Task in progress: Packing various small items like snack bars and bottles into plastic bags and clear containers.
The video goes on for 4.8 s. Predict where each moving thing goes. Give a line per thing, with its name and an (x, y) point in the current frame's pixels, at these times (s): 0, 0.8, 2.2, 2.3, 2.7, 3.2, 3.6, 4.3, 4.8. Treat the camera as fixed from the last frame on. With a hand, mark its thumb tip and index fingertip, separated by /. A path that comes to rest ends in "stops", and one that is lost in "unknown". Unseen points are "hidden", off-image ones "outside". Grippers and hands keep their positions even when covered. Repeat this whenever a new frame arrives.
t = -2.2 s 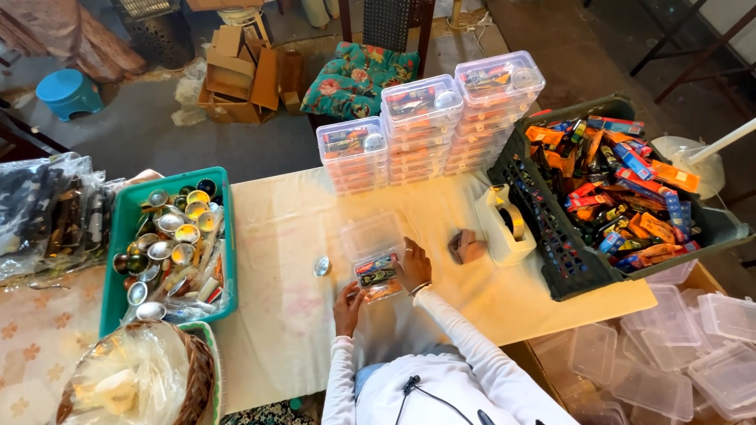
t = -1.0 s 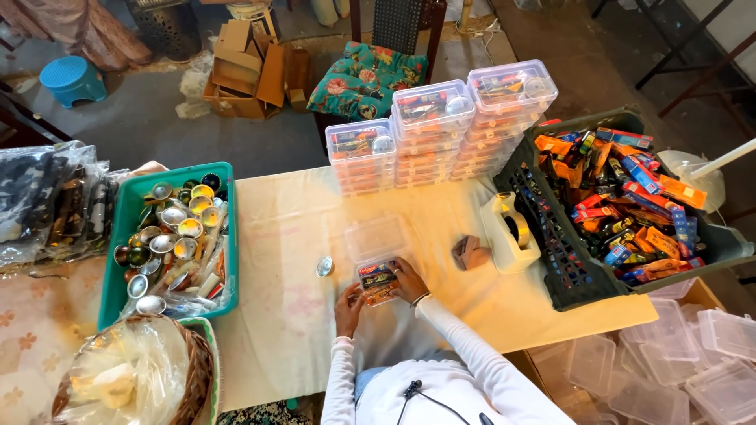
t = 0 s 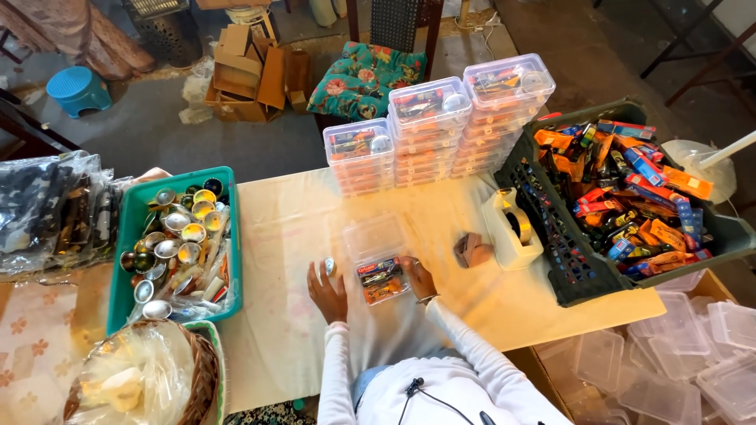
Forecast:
small silver metal cup: (328, 267) (401, 278) (409, 277) (408, 276) (409, 278) (409, 277) (411, 276) (405, 271) (402, 267)
left hand: (341, 272)/(323, 259) (411, 287)/(402, 265) (416, 299)/(412, 270) (417, 298)/(408, 266) (412, 293)/(412, 272) (412, 293)/(413, 272) (410, 296)/(416, 274) (401, 293)/(408, 272) (384, 273)/(382, 263)
right hand: (405, 262)/(402, 258) (405, 281)/(421, 271) (420, 269)/(419, 269) (416, 273)/(418, 270) (415, 280)/(420, 271) (415, 277)/(423, 274) (406, 246)/(414, 234) (425, 231)/(403, 241) (406, 264)/(407, 252)

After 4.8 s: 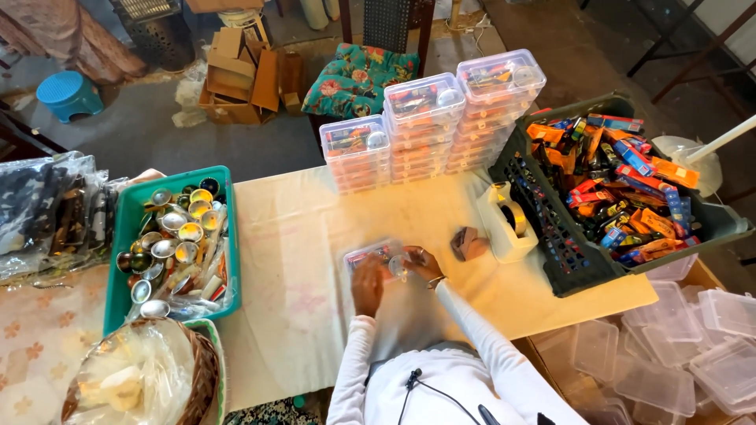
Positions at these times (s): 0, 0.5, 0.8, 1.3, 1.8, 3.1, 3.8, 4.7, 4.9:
clear plastic container with hinged lid: (374, 264) (373, 266) (373, 267) (377, 256) (388, 106) (412, 92) stops
small silver metal cup: (398, 264) (396, 265) (396, 266) (397, 260) (412, 106) (434, 93) stops
left hand: (380, 269)/(378, 259) (356, 278)/(342, 265) (355, 278)/(340, 268) (362, 268)/(344, 256) (366, 124)/(349, 115) (420, 131)/(391, 103) (389, 282)/(376, 263) (353, 88)/(349, 86) (369, 66)/(369, 75)
right hand: (402, 260)/(403, 249) (399, 271)/(401, 251) (398, 272)/(401, 252) (424, 249)/(416, 244) (427, 249)/(419, 246) (431, 255)/(422, 252) (416, 283)/(412, 283) (433, 217)/(427, 217) (441, 177)/(422, 180)

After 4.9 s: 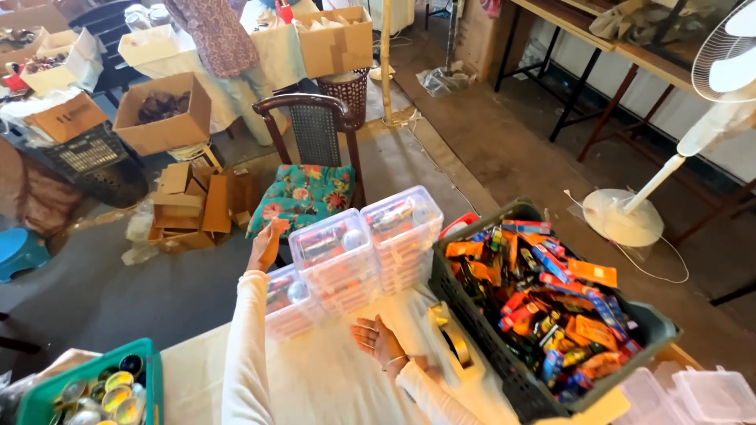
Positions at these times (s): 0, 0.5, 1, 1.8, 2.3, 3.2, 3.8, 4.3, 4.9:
left hand: (275, 218)/(281, 220) (298, 196)/(319, 210) (294, 195)/(319, 205) (344, 255)/(334, 215) (356, 257)/(346, 220) (382, 413)/(340, 401) outside/(352, 414) (380, 418)/(352, 405) (390, 424)/(360, 410)
right hand: (378, 316)/(359, 320) (377, 287)/(354, 282) (365, 287)/(342, 281) (421, 341)/(405, 342) (456, 376)/(442, 373) (544, 311)/(548, 293) (564, 267)/(567, 256) (560, 274)/(572, 264) (542, 276)/(563, 267)

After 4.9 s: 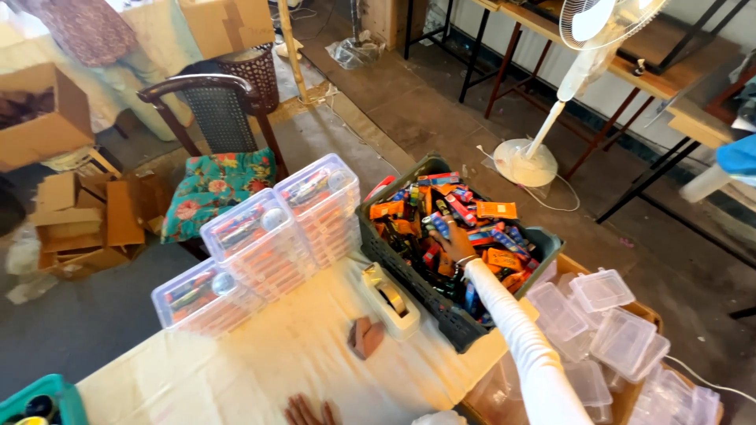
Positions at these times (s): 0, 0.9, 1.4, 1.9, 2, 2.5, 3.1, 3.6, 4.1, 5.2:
blue and red toothpaste box: (441, 226) (437, 208) (344, 351) (341, 376) (343, 380) (341, 389) (255, 376) stops
small orange packet: hidden (421, 211) (333, 368) (298, 370) (298, 370) (298, 370) (298, 370) (282, 369) (277, 393) (256, 418)
small black and yellow tube: hidden (429, 210) (337, 358) (315, 379) (315, 379) (315, 379) (293, 384) (285, 378) (274, 410) outside
left hand: (323, 391)/(292, 386) (322, 402)/(293, 397) (315, 414)/(286, 405) outside/(291, 413) outside/(289, 417) outside/(282, 423) outside outside outside outside
right hand: (440, 228)/(458, 217) (420, 217)/(440, 202) (338, 369)/(342, 338) (327, 391)/(336, 368) (327, 395)/(329, 380) (339, 372)/(332, 377) (287, 409)/(283, 371) (267, 407)/(281, 363) (288, 417)/(278, 405) outside/(272, 415)

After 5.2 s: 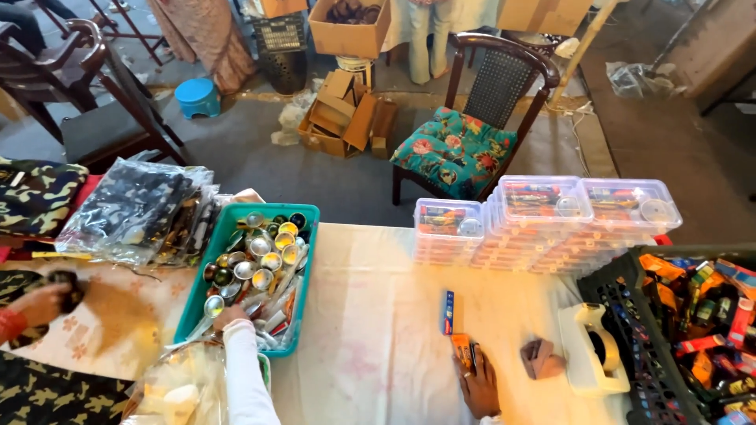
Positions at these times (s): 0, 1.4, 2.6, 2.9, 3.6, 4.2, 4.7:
small orange packet: (461, 348) (491, 366) stops
small black and yellow tube: (474, 354) (534, 403) stops
folded brown polishing cloth: (542, 359) (533, 362) (493, 371) (492, 381) (476, 375) (488, 361) (483, 364)
small silver metal cup: hidden (425, 375) (477, 381) (473, 378) (462, 372) hidden hidden
left hand: (238, 312)/(236, 313) (413, 363)/(429, 365) (478, 367)/(487, 367) (477, 364)/(484, 366) (440, 357)/(472, 358) (477, 365)/(477, 349) (474, 379)/(477, 358)
right hand: (460, 374)/(455, 353) (524, 368)/(532, 354) (500, 360)/(494, 353) (486, 375)/(485, 365) (468, 390)/(471, 367) (485, 358)/(492, 351) (491, 357)/(481, 347)

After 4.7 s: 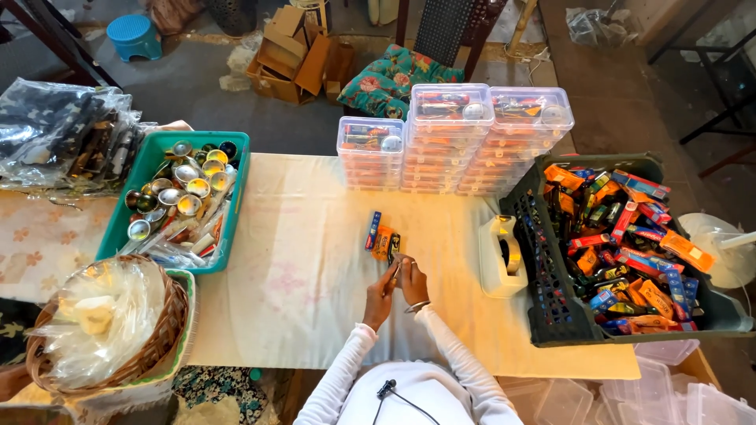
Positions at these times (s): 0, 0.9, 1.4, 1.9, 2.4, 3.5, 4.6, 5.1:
folded brown polishing cloth: (399, 266) (394, 269) (393, 264) (386, 265) (391, 262) (400, 265) (396, 270) (383, 272)
left hand: (392, 280)/(395, 261) (391, 279)/(392, 273) (389, 277)/(391, 263) (390, 277)/(391, 270) (386, 277)/(388, 266) (387, 278)/(394, 261) (368, 265)/(376, 263) (370, 268)/(386, 271)
right hand: (406, 259)/(400, 253) (394, 263)/(392, 262) (391, 266)/(392, 252) (389, 270)/(389, 257) (390, 267)/(391, 253) (408, 257)/(401, 252) (394, 265)/(396, 261) (379, 277)/(379, 261)

